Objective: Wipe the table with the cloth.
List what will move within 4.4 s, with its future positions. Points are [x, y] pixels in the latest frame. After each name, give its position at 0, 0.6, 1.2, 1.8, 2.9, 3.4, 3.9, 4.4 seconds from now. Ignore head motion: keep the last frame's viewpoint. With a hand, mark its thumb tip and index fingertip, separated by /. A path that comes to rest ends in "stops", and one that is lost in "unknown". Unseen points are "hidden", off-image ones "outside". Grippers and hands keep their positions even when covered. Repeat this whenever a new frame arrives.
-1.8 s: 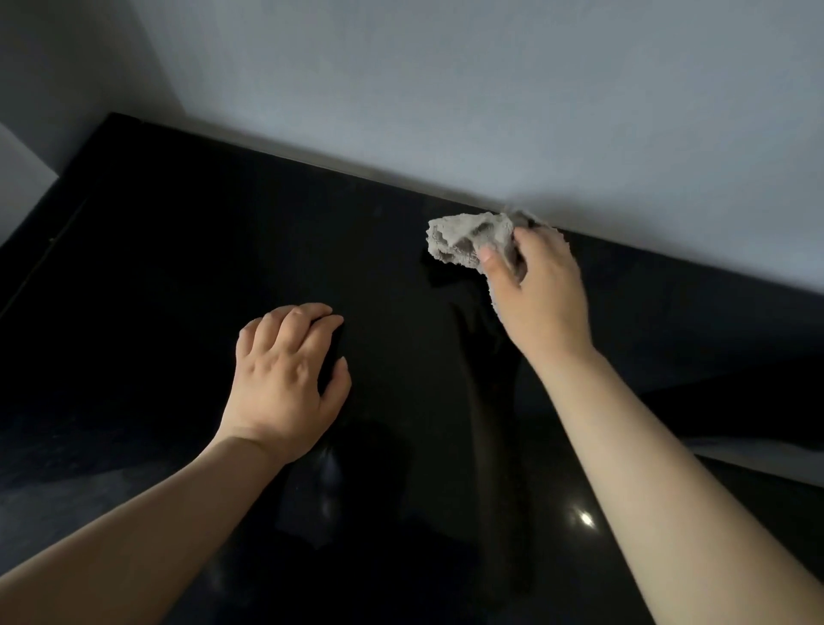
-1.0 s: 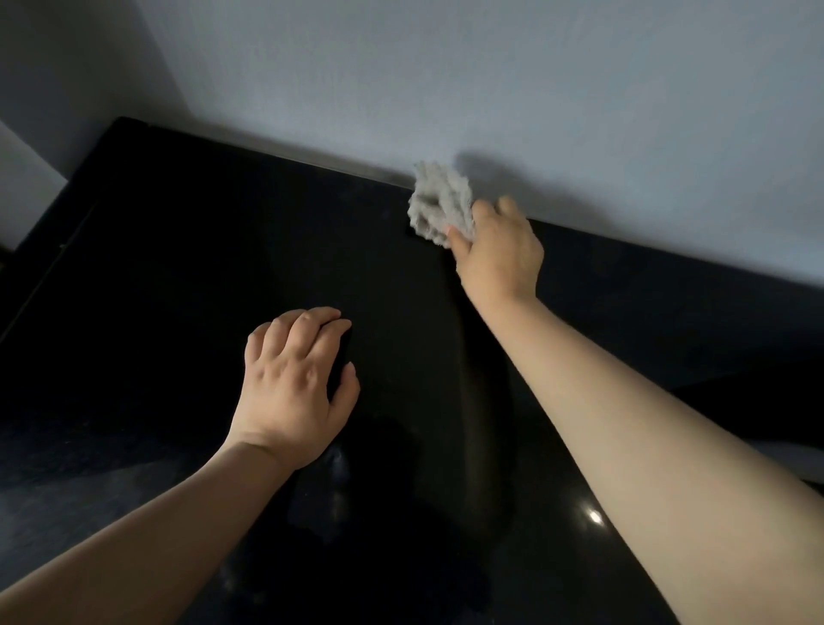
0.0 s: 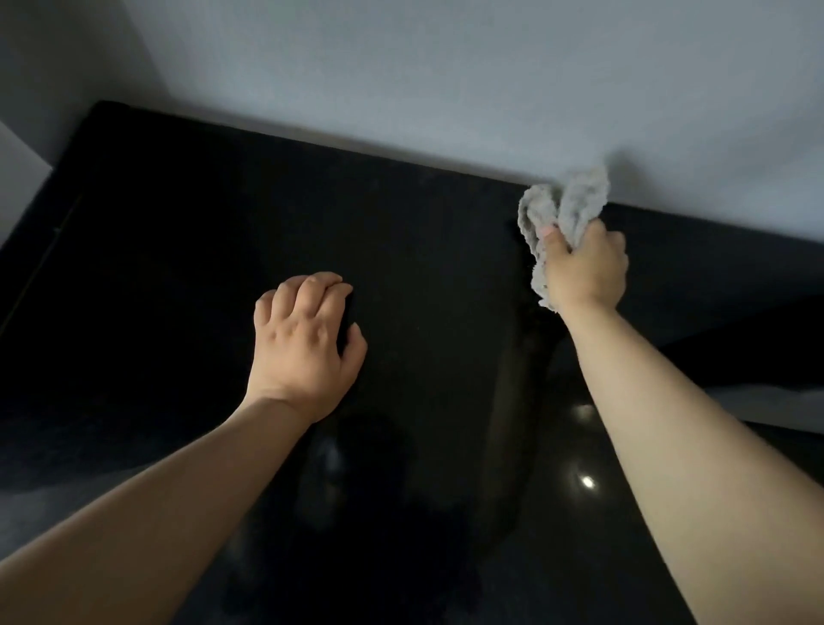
gray cleaning cloth: [560, 219] [500, 254] [499, 345] [481, 448] outside outside outside [436, 337]
left hand: [354, 326]/[339, 294] [290, 452]/[295, 412] [252, 523]/[259, 469] [252, 524]/[256, 468] [242, 529]/[248, 471] [243, 528]/[251, 471] [244, 526]/[251, 473] [241, 448]/[249, 402]
right hand: [554, 226]/[580, 234] [488, 259]/[511, 269] [499, 360]/[510, 370] [487, 466]/[497, 475] outside outside outside [448, 326]/[465, 329]

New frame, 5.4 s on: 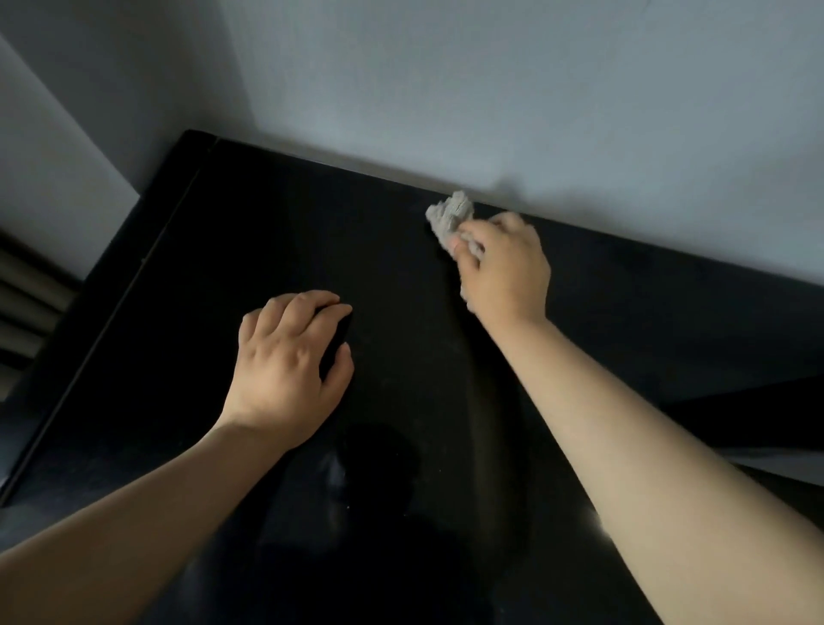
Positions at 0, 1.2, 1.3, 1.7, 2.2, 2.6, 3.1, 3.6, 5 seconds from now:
gray cleaning cloth: [460, 229] [458, 291] [431, 336] [467, 354] [337, 618] [411, 436] [444, 476] outside [445, 334]
left hand: [344, 343]/[341, 310] [343, 343]/[340, 309] [342, 343]/[341, 311] [302, 424]/[307, 391] [222, 541]/[234, 478] [220, 539]/[232, 477] [218, 541]/[229, 476] outside/[208, 581] [225, 402]/[225, 352]
right hand: [458, 239]/[463, 229] [452, 304]/[461, 278] [426, 355]/[433, 327] [463, 354]/[467, 328] [320, 613]/[321, 592] [409, 456]/[412, 430] [442, 470]/[447, 442] outside [446, 305]/[449, 296]

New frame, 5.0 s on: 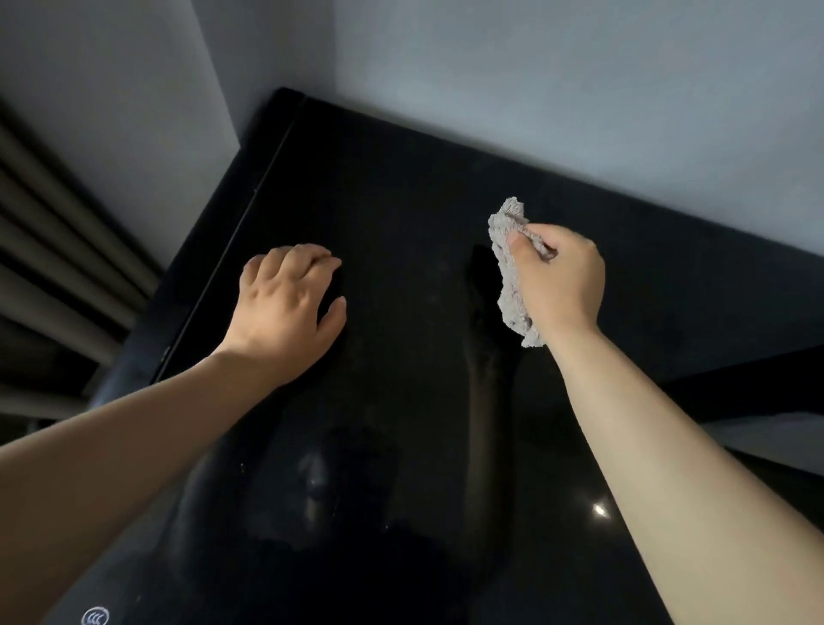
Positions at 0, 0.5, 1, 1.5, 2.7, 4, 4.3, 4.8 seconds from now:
gray cleaning cloth: [512, 258] [489, 167] [457, 199] [424, 250] [428, 306] [364, 513] [442, 421] outside
left hand: [340, 299]/[328, 267] [335, 288]/[327, 263] [333, 290]/[327, 261] [337, 291]/[327, 257] [340, 290]/[330, 249] [232, 440]/[223, 379] [230, 440]/[220, 379] [229, 438]/[216, 376]
right hand: [518, 231]/[516, 228] [490, 140]/[492, 138] [451, 174]/[447, 172] [404, 233]/[402, 229] [416, 317]/[417, 302] [336, 540]/[348, 506] [436, 416]/[445, 388] outside/[332, 614]

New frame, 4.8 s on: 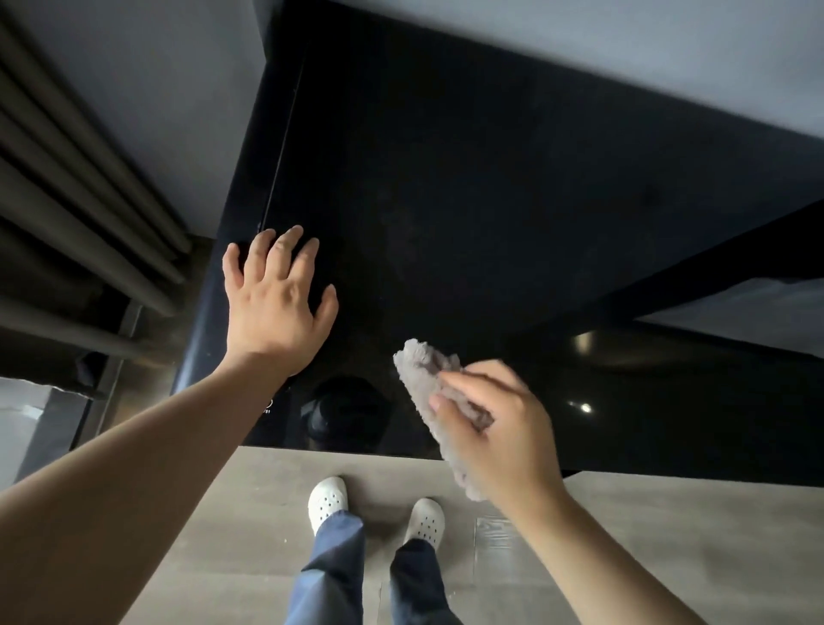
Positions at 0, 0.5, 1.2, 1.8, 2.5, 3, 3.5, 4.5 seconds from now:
gray cleaning cloth: [438, 397] [432, 459] [474, 201] [466, 49] [439, 50] [401, 144] [431, 144] [456, 152]
left hand: [328, 285]/[305, 243] [328, 287]/[307, 242] [303, 183]/[271, 146] [286, 144]/[268, 106] stops
right hand: [436, 397]/[436, 374] [418, 461]/[414, 443] [481, 177]/[480, 174] [467, 16]/[466, 27] [441, 25]/[440, 22] [389, 147]/[385, 137] [424, 140]/[427, 144] [459, 138]/[462, 138]

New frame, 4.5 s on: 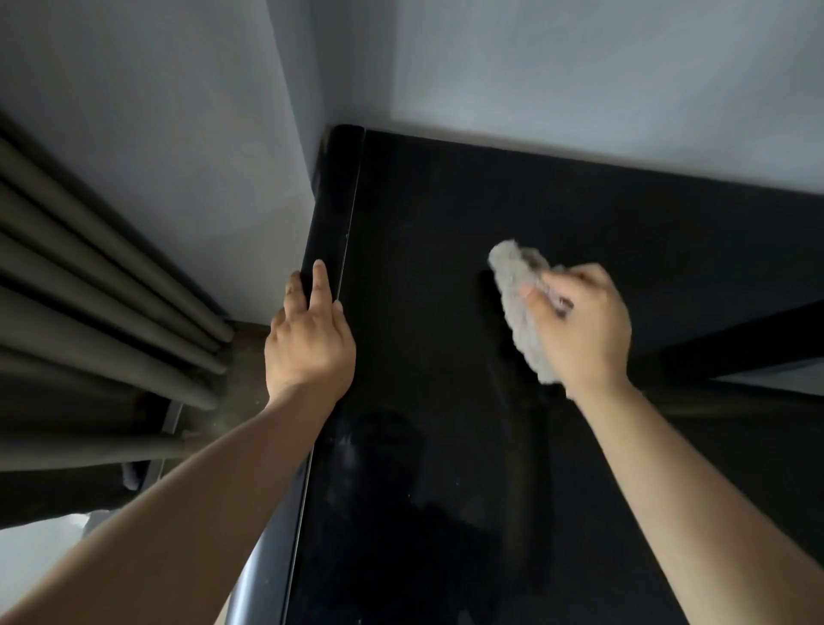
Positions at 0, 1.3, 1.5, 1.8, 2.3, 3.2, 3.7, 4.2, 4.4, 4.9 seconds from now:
gray cleaning cloth: [524, 299] [491, 491] [491, 414] [433, 603] [472, 561] [499, 356] [477, 170] [421, 191] [426, 255] [413, 265]
left hand: [333, 299]/[311, 258] [311, 413]/[277, 363] [310, 412]/[276, 363] [310, 415]/[276, 366] [305, 414]/[272, 365] [327, 313]/[292, 301] [331, 299]/[290, 277] stops
right hand: [528, 287]/[530, 281] [500, 474]/[501, 466] [481, 414]/[500, 398] [424, 620]/[437, 601] [467, 577]/[477, 549] [499, 344]/[506, 344] [474, 145]/[478, 133] [418, 196]/[422, 192] [421, 247]/[425, 248] [413, 282]/[421, 275]

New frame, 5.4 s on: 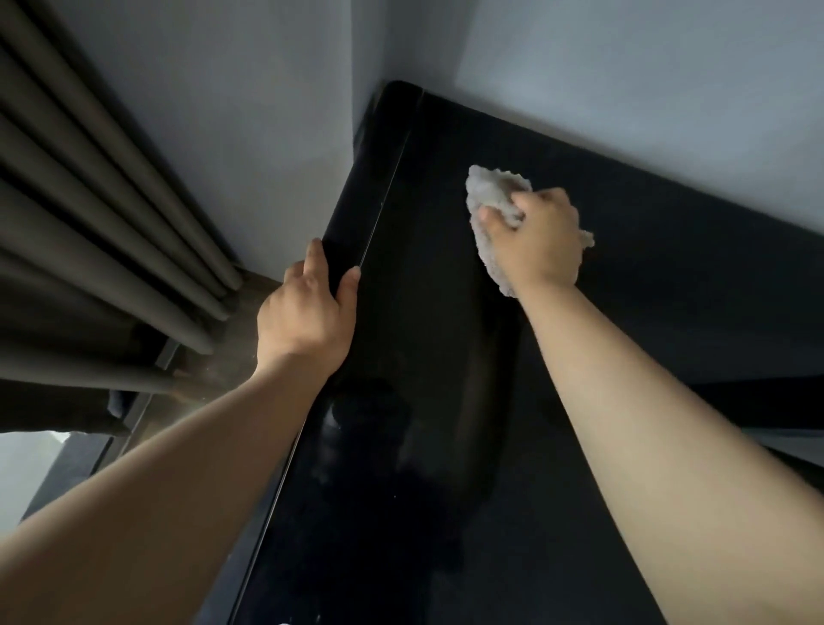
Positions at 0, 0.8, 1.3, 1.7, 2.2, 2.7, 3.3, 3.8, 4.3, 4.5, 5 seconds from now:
gray cleaning cloth: [497, 213] [468, 277] [504, 320] [418, 467] [424, 385] [458, 438] outside [401, 618] [485, 282] [479, 195] [453, 112]
left hand: [352, 266]/[314, 241] [353, 266]/[316, 237] [351, 265]/[316, 246] [326, 317]/[312, 318] [290, 397]/[273, 413] [284, 397]/[266, 416] [280, 397]/[265, 405] [277, 397]/[262, 400] [333, 244]/[315, 267] [334, 239]/[321, 272] [330, 237]/[325, 271]
right hand: [488, 200]/[504, 200] [462, 297]/[468, 286] [506, 315]/[507, 317] [409, 493]/[404, 471] [412, 410]/[418, 395] [449, 448]/[463, 435] outside [394, 615]/[407, 607] [481, 269]/[489, 277] [476, 174]/[482, 179] [438, 110]/[454, 111]

